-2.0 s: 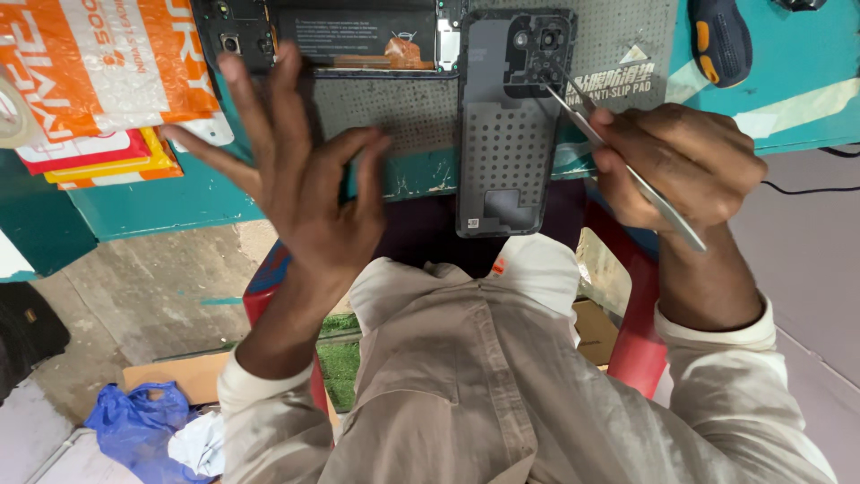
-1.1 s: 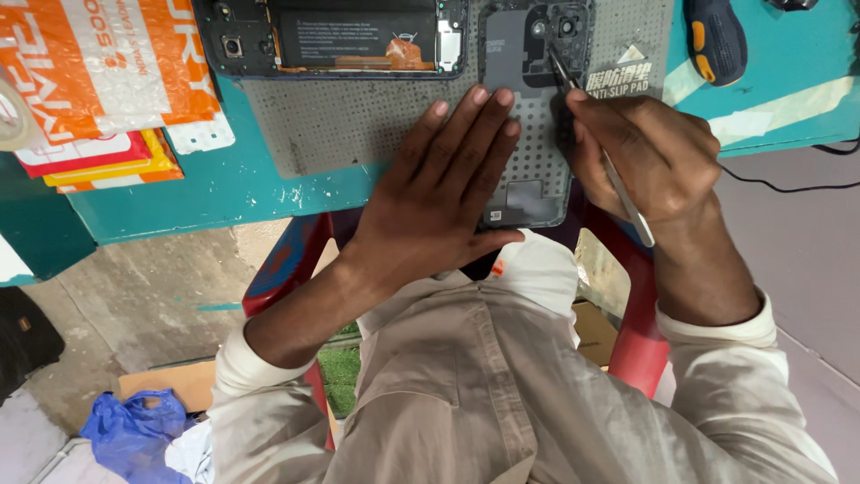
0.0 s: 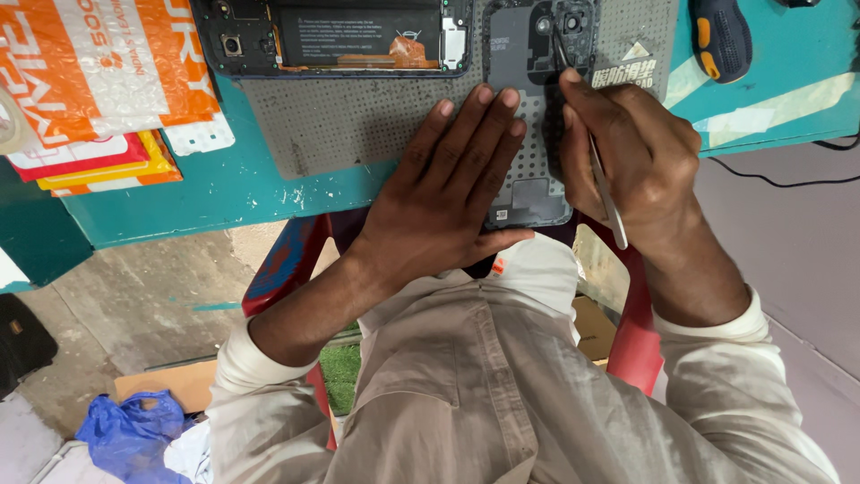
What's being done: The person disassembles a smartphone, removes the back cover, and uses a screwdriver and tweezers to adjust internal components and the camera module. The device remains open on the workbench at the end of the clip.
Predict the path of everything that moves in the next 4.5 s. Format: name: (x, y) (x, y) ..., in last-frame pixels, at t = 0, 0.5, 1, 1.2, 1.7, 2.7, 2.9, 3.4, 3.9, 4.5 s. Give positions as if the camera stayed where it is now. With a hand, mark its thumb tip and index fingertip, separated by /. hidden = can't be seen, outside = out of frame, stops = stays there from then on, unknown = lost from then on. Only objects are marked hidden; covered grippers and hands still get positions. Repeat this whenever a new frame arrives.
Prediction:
metal tweezers: (590, 140) (589, 136) (591, 130) (597, 129) (609, 130) (609, 124) (610, 124) (636, 118) (649, 109) (666, 101)
left hand: (539, 234)/(510, 119) (537, 237)/(514, 118) (535, 234)/(515, 119) (535, 234)/(512, 118) (537, 206)/(505, 115) (499, 104)/(501, 60) (498, 103)/(498, 71) (493, 106)/(501, 50) (495, 103)/(507, 45) (496, 99)/(495, 61)
right hand: (577, 96)/(571, 73) (572, 91)/(569, 66) (575, 85)/(571, 58) (575, 83)/(573, 58) (584, 85)/(582, 56) (578, 87)/(575, 63) (578, 87)/(574, 62) (600, 81)/(588, 52) (615, 76)/(601, 47) (630, 65)/(619, 38)

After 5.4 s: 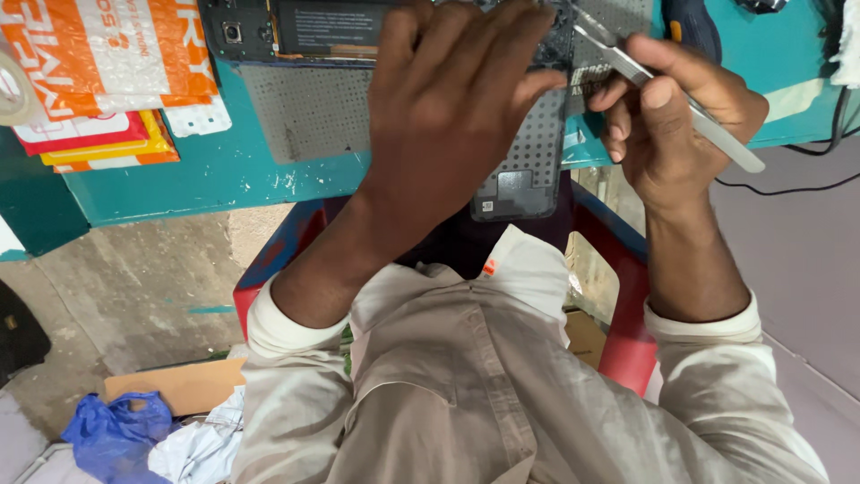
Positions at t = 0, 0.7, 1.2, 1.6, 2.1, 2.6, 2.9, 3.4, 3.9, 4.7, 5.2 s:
dark gray phone back cover: (521, 108) (523, 110) (523, 110) (523, 110) (528, 105) (533, 90) (534, 69) (535, 73) (530, 75) (531, 73) (518, 83)
metal tweezers: (668, 93) (674, 147) (727, 139) (699, 118) (670, 146) (640, 164) (611, 178) (611, 179) (608, 155) (612, 164) (714, 136)
left hand: (549, 87)/(536, 14) (468, 140)/(467, 134) (315, 252)/(304, 242) (335, 276)/(362, 250) (538, 189)/(543, 105) (549, 190)/(549, 93) (561, 163)/(553, 64) (561, 161)/(557, 62) (552, 167)/(554, 64) (557, 214)/(563, 71) (490, 202)/(489, 96)
right hand: (665, 92)/(641, 46) (670, 140)/(625, 126) (741, 136)/(713, 105) (675, 143)/(675, 73) (653, 118)/(647, 92) (630, 127)/(622, 113) (604, 144)/(603, 117) (609, 143)/(611, 109) (595, 113)/(593, 82) (607, 128)/(603, 101) (707, 145)/(735, 82)

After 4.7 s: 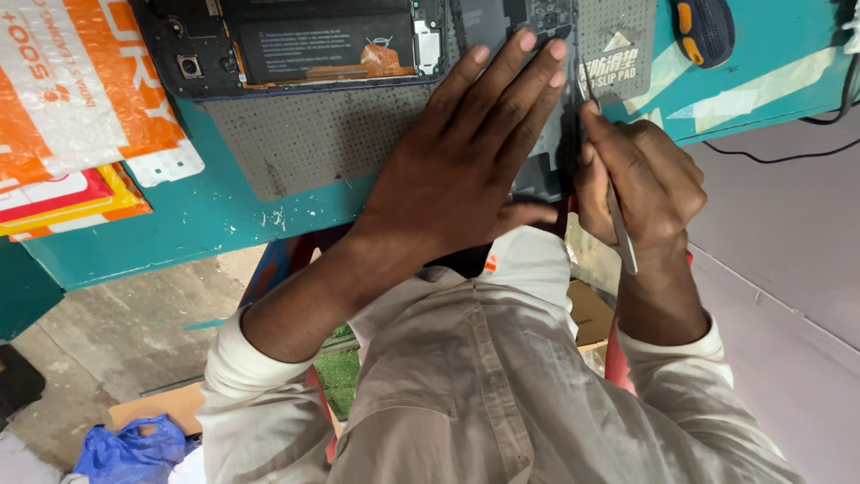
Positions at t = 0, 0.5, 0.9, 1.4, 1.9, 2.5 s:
dark gray phone back cover: (519, 83) (503, 103) (444, 102) (528, 46) stops
metal tweezers: (607, 169) (711, 131) (695, 125) (667, 134) (619, 115) (616, 114)
left hand: (554, 223)/(551, 76) (486, 225)/(476, 111) (434, 215)/(436, 107) (546, 174)/(573, 98) (553, 194)/(565, 94) (554, 196)/(564, 95)
right hand: (600, 131)/(596, 106) (704, 142)/(731, 74) (666, 129)/(708, 79) (653, 130)/(673, 79) (603, 83)/(613, 52) (600, 81)/(607, 53)

